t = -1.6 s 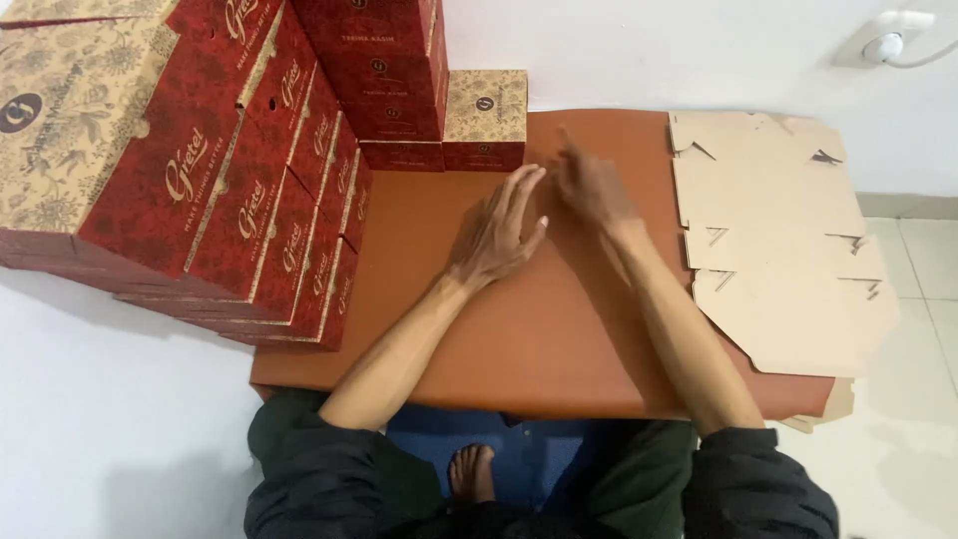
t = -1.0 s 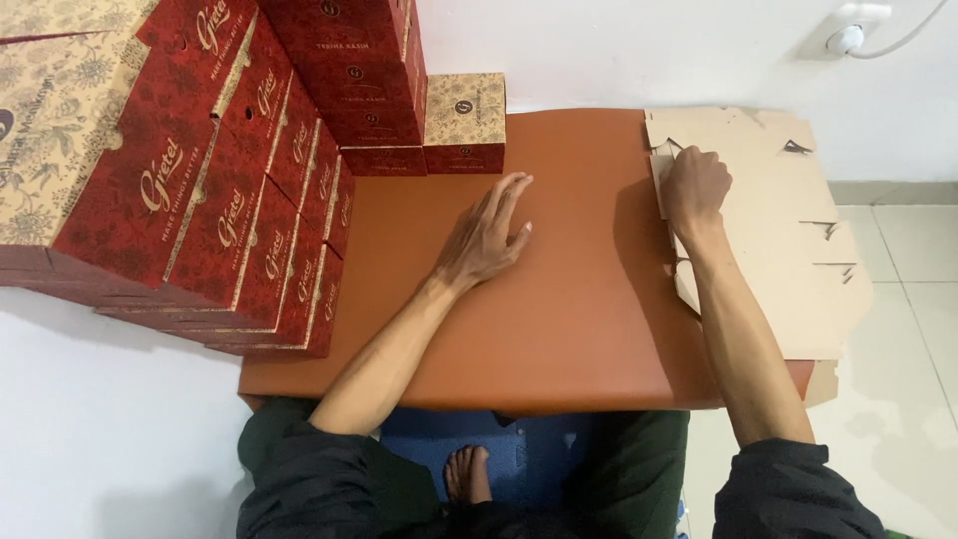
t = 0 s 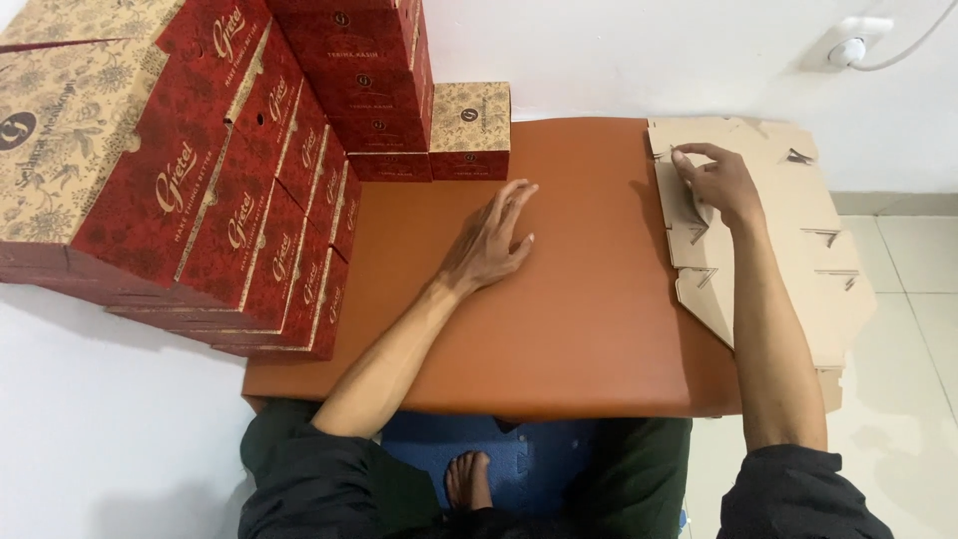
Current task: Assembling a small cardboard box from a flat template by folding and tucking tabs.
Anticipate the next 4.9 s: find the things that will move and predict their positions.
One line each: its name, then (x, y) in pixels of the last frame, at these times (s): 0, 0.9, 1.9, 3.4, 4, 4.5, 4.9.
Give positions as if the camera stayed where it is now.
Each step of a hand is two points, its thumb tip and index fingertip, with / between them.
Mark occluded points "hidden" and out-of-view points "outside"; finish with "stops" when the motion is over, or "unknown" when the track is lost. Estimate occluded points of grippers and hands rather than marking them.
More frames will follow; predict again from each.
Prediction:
red and tan cardboard box template: (769, 240) (778, 235) (606, 219) (620, 212) stops
left hand: (526, 236)/(540, 186) (530, 238)/(538, 189) (521, 249)/(521, 219) (528, 243)/(536, 217) (547, 273)/(559, 244) (562, 287)/(570, 286) (563, 302)/(572, 283)
right hand: (674, 157)/(681, 150) (736, 138)/(723, 100) (661, 257)/(676, 228) (612, 280)/(617, 272) (605, 282)/(615, 277) (590, 294)/(587, 277) (590, 293)/(589, 282)

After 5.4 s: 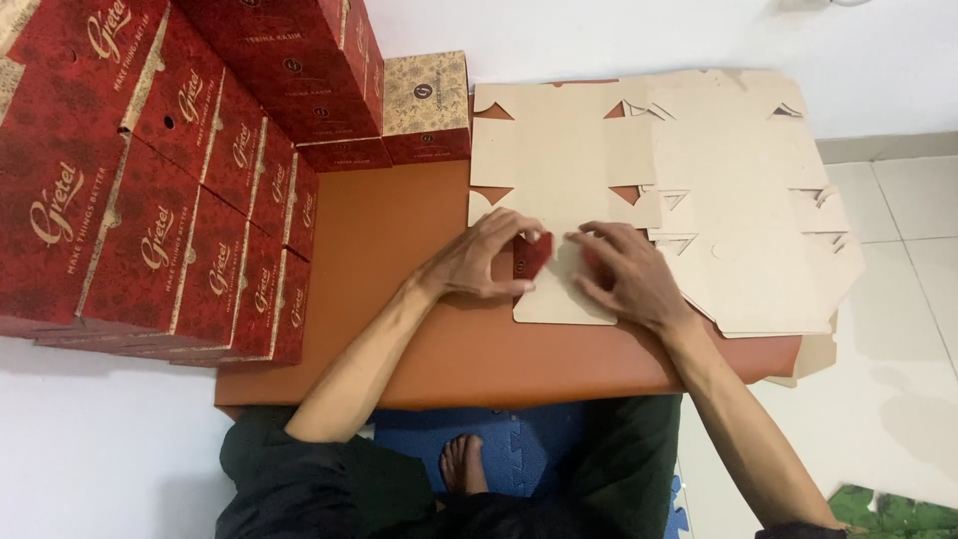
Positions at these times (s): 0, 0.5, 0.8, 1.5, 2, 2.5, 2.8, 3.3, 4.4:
red and tan cardboard box template: (561, 201) (562, 198) (562, 200) (561, 198) (561, 200) (563, 220) (562, 258) (545, 301) (518, 283)
left hand: (534, 294)/(545, 238) (483, 268)/(497, 251) (532, 333)/(525, 279) (534, 304)/(527, 277) (546, 312)/(528, 278) (493, 226)/(497, 206) (488, 221)/(491, 199) (482, 218)/(485, 199) (489, 347)/(479, 315)
right hand: (573, 281)/(566, 239) (603, 261)/(598, 268) (577, 293)/(592, 272) (567, 294)/(587, 266) (557, 305)/(586, 267) (564, 335)/(572, 284) (566, 375)/(575, 325) (554, 433)/(563, 369) (588, 327)/(615, 279)

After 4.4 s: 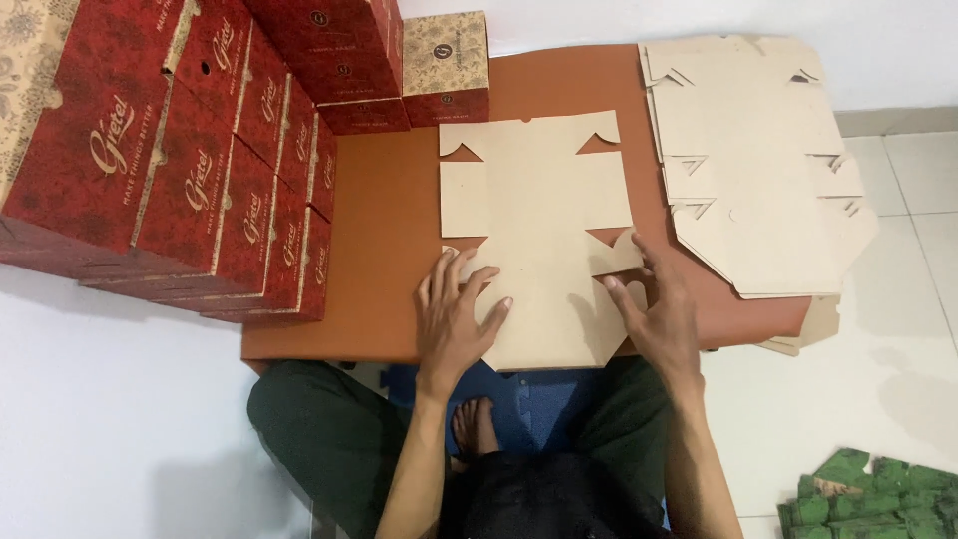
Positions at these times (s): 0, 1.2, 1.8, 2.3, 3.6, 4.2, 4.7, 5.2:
red and tan cardboard box template: (539, 240) (539, 239) (539, 237) (538, 237) (540, 242) (545, 216) (535, 200) (534, 200)
left hand: (510, 302)/(499, 272) (509, 298)/(460, 253) (549, 304)/(523, 258) (540, 299)/(528, 259) (494, 361)/(522, 338) (502, 234)/(480, 169) (509, 202)/(487, 155) (512, 208)/(488, 159)
right hand: (607, 282)/(635, 235) (578, 285)/(575, 267) (577, 286)/(568, 269) (575, 285)/(569, 266) (585, 360)/(573, 328) (598, 205)/(621, 176) (556, 179)/(570, 149) (528, 212)/(555, 163)

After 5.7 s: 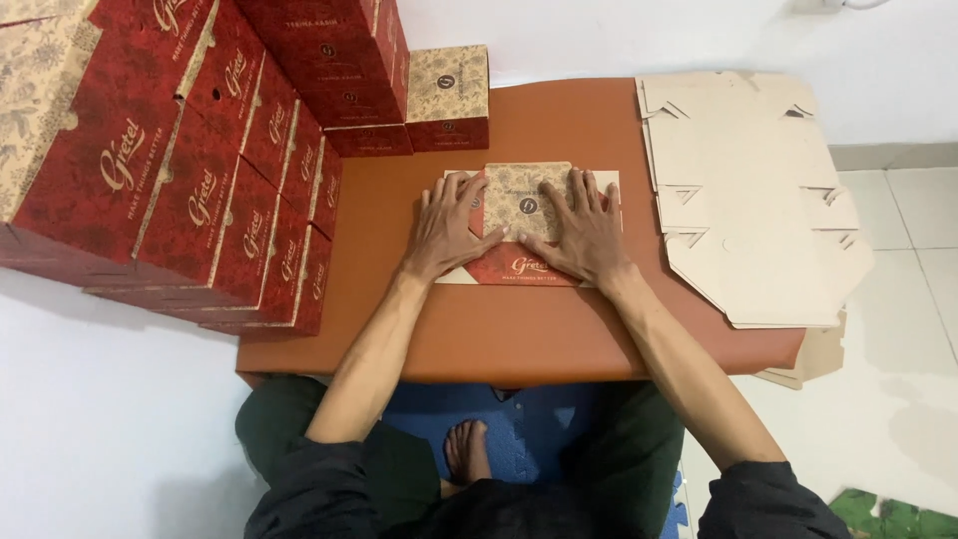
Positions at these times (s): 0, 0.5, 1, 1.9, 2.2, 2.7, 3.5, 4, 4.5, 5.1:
right hand: (517, 240)/(541, 188) (528, 224)/(542, 191) (522, 224)/(543, 188) (530, 224)/(541, 188) (526, 222)/(542, 189) (523, 222)/(538, 185) (543, 191)/(556, 167) (547, 192)/(554, 177) (544, 205)/(551, 182) (547, 195)/(562, 188)

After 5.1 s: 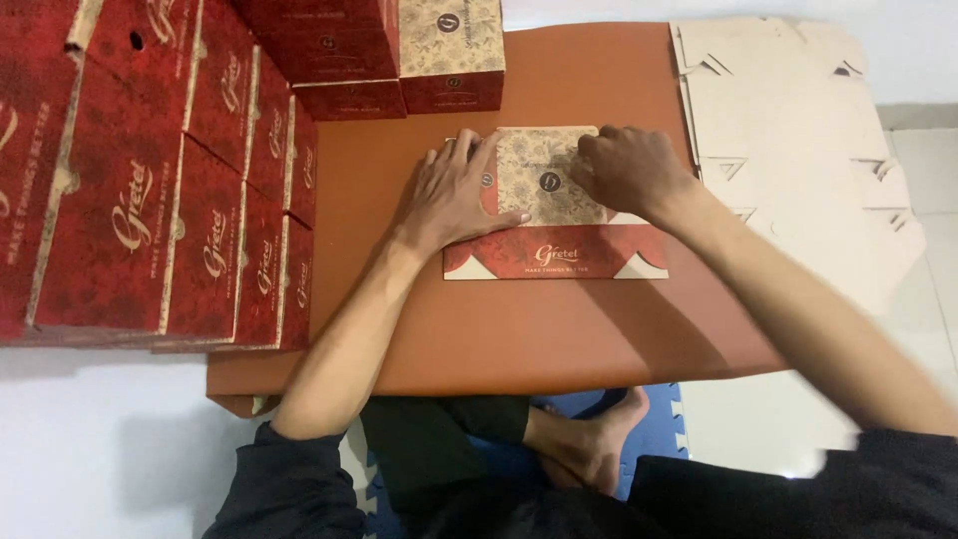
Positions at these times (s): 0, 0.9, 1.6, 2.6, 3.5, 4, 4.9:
red and tan cardboard box template: (551, 205) (553, 181) (548, 203) (548, 230) (557, 249) (541, 245) (529, 210)
left hand: (525, 223)/(497, 136) (501, 185)/(484, 185) (477, 222)/(514, 214) (517, 261)/(527, 234) (525, 256)/(533, 232) (553, 288)/(544, 207) (498, 190)/(535, 171)
right hand: (574, 170)/(590, 160) (594, 165)/(596, 140) (552, 217)/(542, 207) (539, 179)/(539, 153) (614, 205)/(604, 164) (558, 222)/(546, 177) (588, 187)/(595, 152)

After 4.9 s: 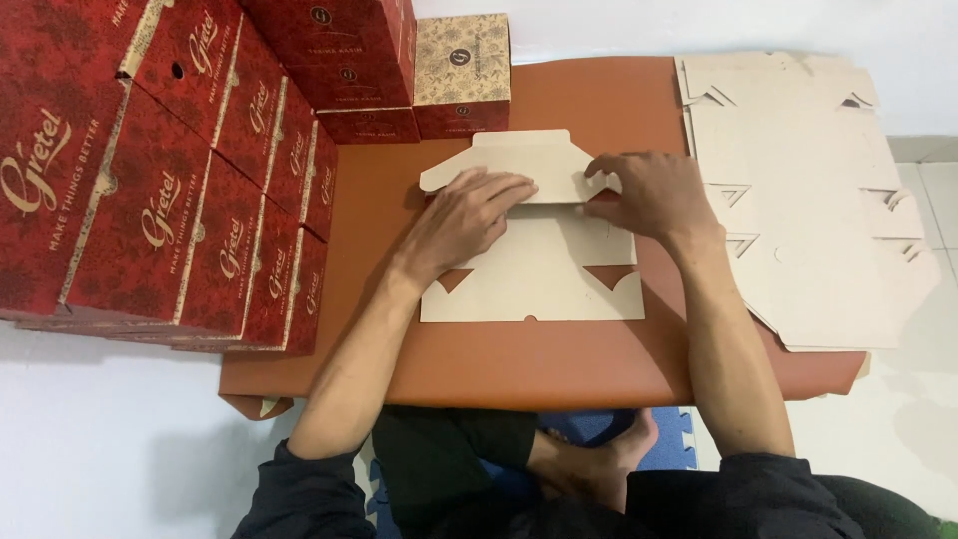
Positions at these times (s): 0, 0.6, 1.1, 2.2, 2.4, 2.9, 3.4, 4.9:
left hand: (500, 211)/(536, 195) (553, 280)/(563, 262) (553, 282)/(560, 262) (541, 277)/(560, 262) (527, 268)/(554, 255) (468, 330)/(422, 284) (548, 366)/(512, 309) (479, 322)/(410, 260)
right hand: (588, 211)/(596, 179) (588, 181)/(592, 169) (602, 303)/(627, 257) (569, 309)/(568, 302) (570, 311)/(568, 306) (569, 320)/(570, 314) (565, 323)/(564, 315) (590, 317)/(594, 279)

